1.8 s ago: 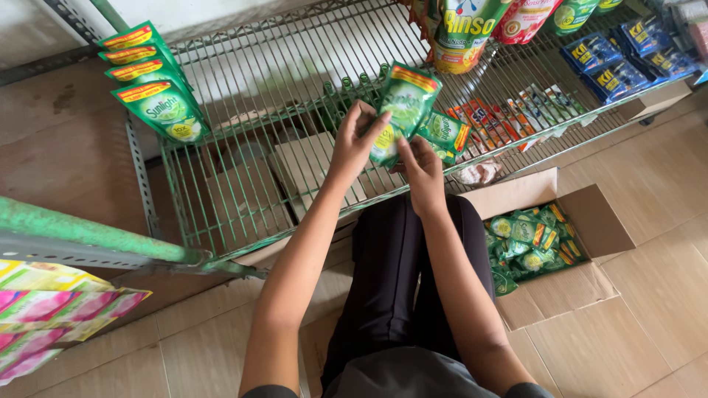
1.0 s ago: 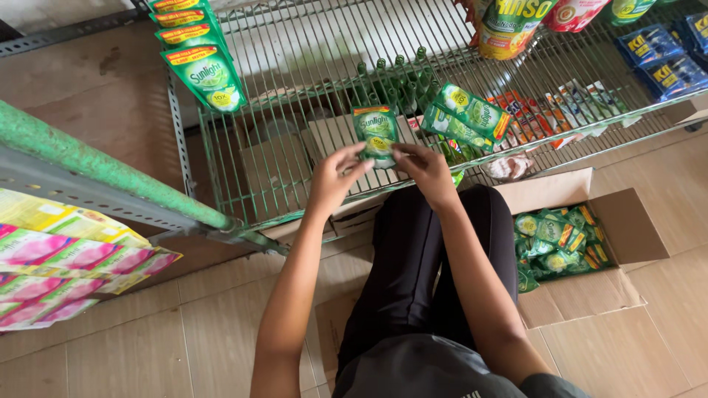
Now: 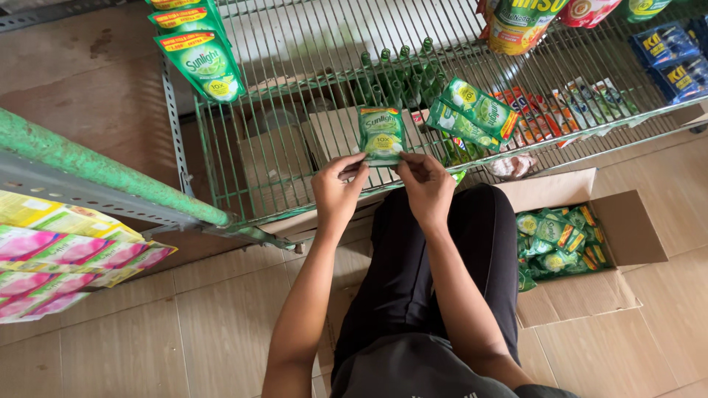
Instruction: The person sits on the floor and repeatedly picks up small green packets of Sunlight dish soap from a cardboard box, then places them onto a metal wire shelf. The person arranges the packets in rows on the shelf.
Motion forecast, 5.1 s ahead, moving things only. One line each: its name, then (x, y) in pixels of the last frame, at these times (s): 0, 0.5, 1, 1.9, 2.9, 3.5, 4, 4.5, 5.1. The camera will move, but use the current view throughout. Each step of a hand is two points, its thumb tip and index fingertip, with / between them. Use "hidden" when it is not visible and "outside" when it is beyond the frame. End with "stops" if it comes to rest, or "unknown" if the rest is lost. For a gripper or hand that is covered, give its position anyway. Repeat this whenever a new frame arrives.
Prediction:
green Sunlight dish soap packet: (382, 135) (381, 152) (317, 130) (245, 106) (215, 78) (205, 74) stops
green Sunlight dish soap packet: (481, 108) (481, 108) (481, 108) (481, 108) (481, 108) (481, 108) (481, 108) (468, 107) (447, 91)
left hand: (366, 165)/(363, 153) (366, 145)/(376, 154) (304, 133)/(305, 128) (232, 131)/(204, 106) (238, 136)/(208, 105) (242, 136)/(222, 98) (386, 120)/(388, 93) (440, 78)/(436, 80) (427, 82)/(416, 85)
right hand: (403, 163)/(404, 155) (407, 178)/(410, 172) (337, 141)/(334, 137) (277, 115)/(276, 109) (250, 93)/(250, 85) (301, 121)/(297, 105) (436, 124)/(442, 111) (450, 137)/(456, 125) (447, 138)/(453, 126)

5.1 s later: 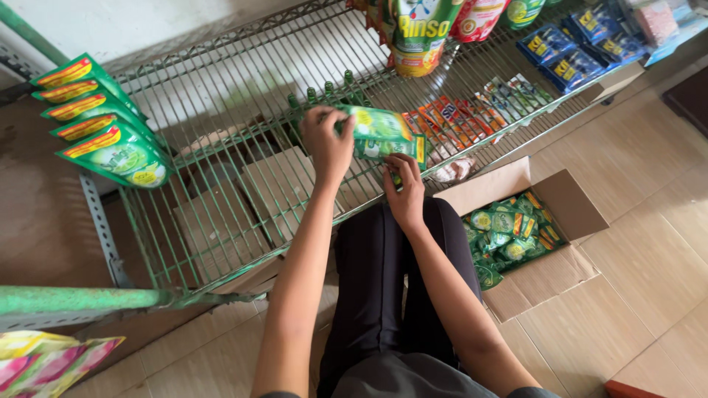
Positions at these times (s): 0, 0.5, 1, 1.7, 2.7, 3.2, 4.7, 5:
green Sunlight dish soap packet: (375, 123) (354, 139) (355, 139) (357, 158) (353, 178) (292, 178) (112, 185) (111, 183)
left hand: (353, 118)/(343, 123) (324, 174)/(316, 150) (349, 174)/(340, 161) (349, 193)/(344, 184) (327, 178)/(337, 179) (275, 184)/(274, 182) (169, 239)/(135, 229) (176, 236)/(135, 224)
right hand: (385, 169)/(388, 157) (371, 178)/(375, 160) (370, 172)/(373, 164) (384, 185)/(387, 180) (386, 211)/(382, 198) (339, 215)/(336, 178) (149, 179)/(151, 175) (180, 187)/(175, 164)

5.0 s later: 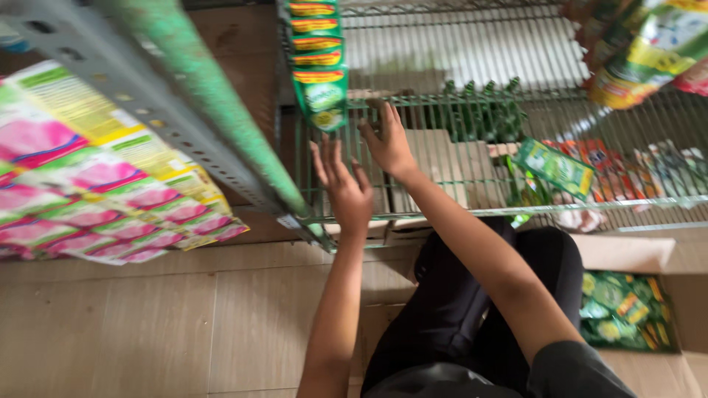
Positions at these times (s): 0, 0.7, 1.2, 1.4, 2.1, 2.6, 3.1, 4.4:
green Sunlight dish soap packet: (554, 168) (554, 168) (546, 176) (548, 176) (696, 270) (673, 142) stops
left hand: (354, 164)/(335, 139) (483, 175)/(493, 157) (529, 184)/(536, 154) (532, 178)/(526, 155) (610, 241)/(612, 248) (581, 262)/(579, 258) (614, 257)/(615, 261) (618, 250)/(608, 248)
right hand: (364, 124)/(370, 102) (536, 186)/(558, 174) (530, 194)/(553, 185) (531, 196)/(557, 184) (682, 282)/outside (643, 200)/(680, 200) (570, 309)/(596, 319) (649, 277)/(648, 273)

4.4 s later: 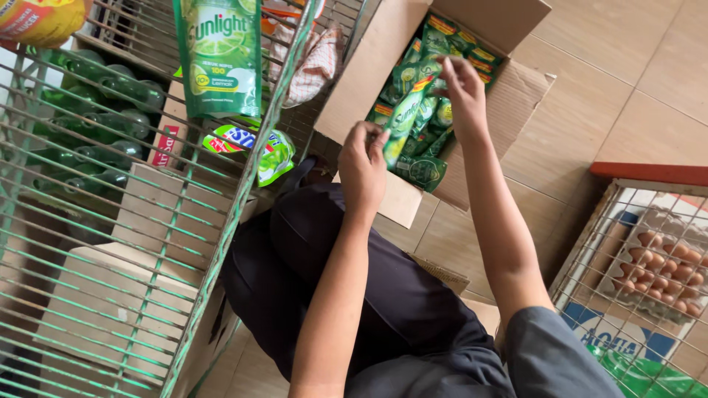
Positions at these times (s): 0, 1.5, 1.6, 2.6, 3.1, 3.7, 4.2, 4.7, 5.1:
green Sunlight dish soap packet: (406, 116) (387, 111) (392, 118) (412, 137) (395, 128) (392, 118) (394, 134) (365, 105) (361, 99)
green Sunlight dish soap packet: hidden hidden hidden hidden hidden (437, 144) (421, 146) (386, 121) (378, 114)
left hand: (385, 131)/(378, 135) (367, 123)/(362, 127) (370, 125)/(366, 127) (401, 135)/(402, 129) (396, 115)/(385, 121) (383, 107)/(375, 111) (407, 131)/(410, 127) (368, 111)/(369, 108) (358, 108)/(360, 108)
right hand: (445, 72)/(442, 63) (430, 164)/(440, 167) (427, 163)/(438, 171) (463, 114)/(445, 115) (424, 146)/(433, 126) (440, 157)/(443, 152) (418, 143)/(425, 118) (436, 94)/(429, 89) (392, 135)/(408, 130)

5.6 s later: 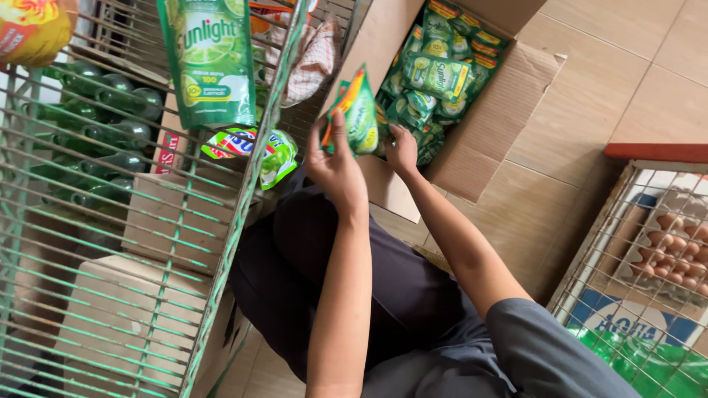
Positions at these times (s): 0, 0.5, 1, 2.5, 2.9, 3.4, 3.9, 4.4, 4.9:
green Sunlight dish soap packet: (337, 99) (353, 101) hidden hidden hidden hidden hidden hidden hidden
green Sunlight dish soap packet: (357, 111) (364, 113) (387, 133) (142, 378) (181, 313) (173, 323) outside outside outside
green Sunlight dish soap packet: hidden (390, 120) (459, 160) outside stops
left hand: (336, 116)/(337, 111) (342, 114)/(343, 111) (372, 125)/(367, 122) (23, 388)/(8, 347) (91, 328)/(9, 305) outside/(27, 370) outside outside outside
right hand: (386, 140)/(389, 123) (385, 122)/(396, 118) (454, 152)/(459, 146) (301, 245)/(319, 207) (232, 322)/(234, 280) (227, 340)/(218, 321) outside/(204, 348) outside outside

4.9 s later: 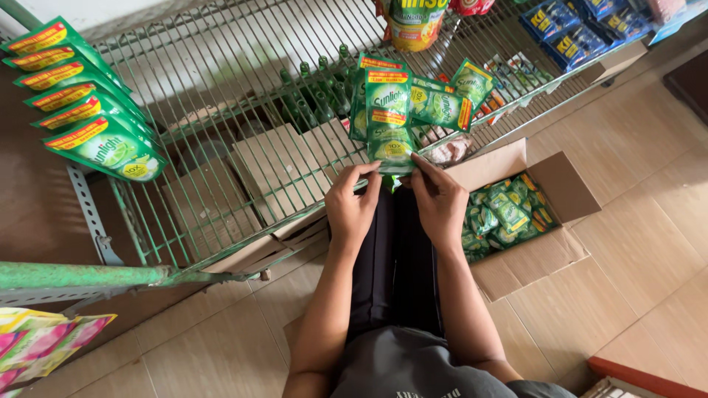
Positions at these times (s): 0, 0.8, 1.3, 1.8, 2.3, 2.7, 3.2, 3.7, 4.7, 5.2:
green Sunlight dish soap packet: (391, 142) (412, 206) (406, 215) (409, 206) (403, 206) (405, 202) (410, 209) (410, 208) (423, 155) (420, 121)
left hand: (374, 172)/(373, 165) (419, 211)/(420, 182) (403, 198)/(420, 186) (410, 188)/(424, 172) (399, 185)/(415, 174) (403, 188)/(415, 175) (404, 189)/(404, 191) (400, 195)/(399, 192) (417, 118)/(420, 120) (417, 99)/(422, 92)
right hand: (416, 173)/(414, 157) (430, 210)/(445, 179) (419, 219)/(415, 202) (417, 215)/(422, 199) (411, 208)/(426, 201) (420, 204)/(426, 186) (421, 197)/(424, 189) (425, 200)/(422, 192) (424, 227)/(418, 213) (459, 106)/(479, 80)

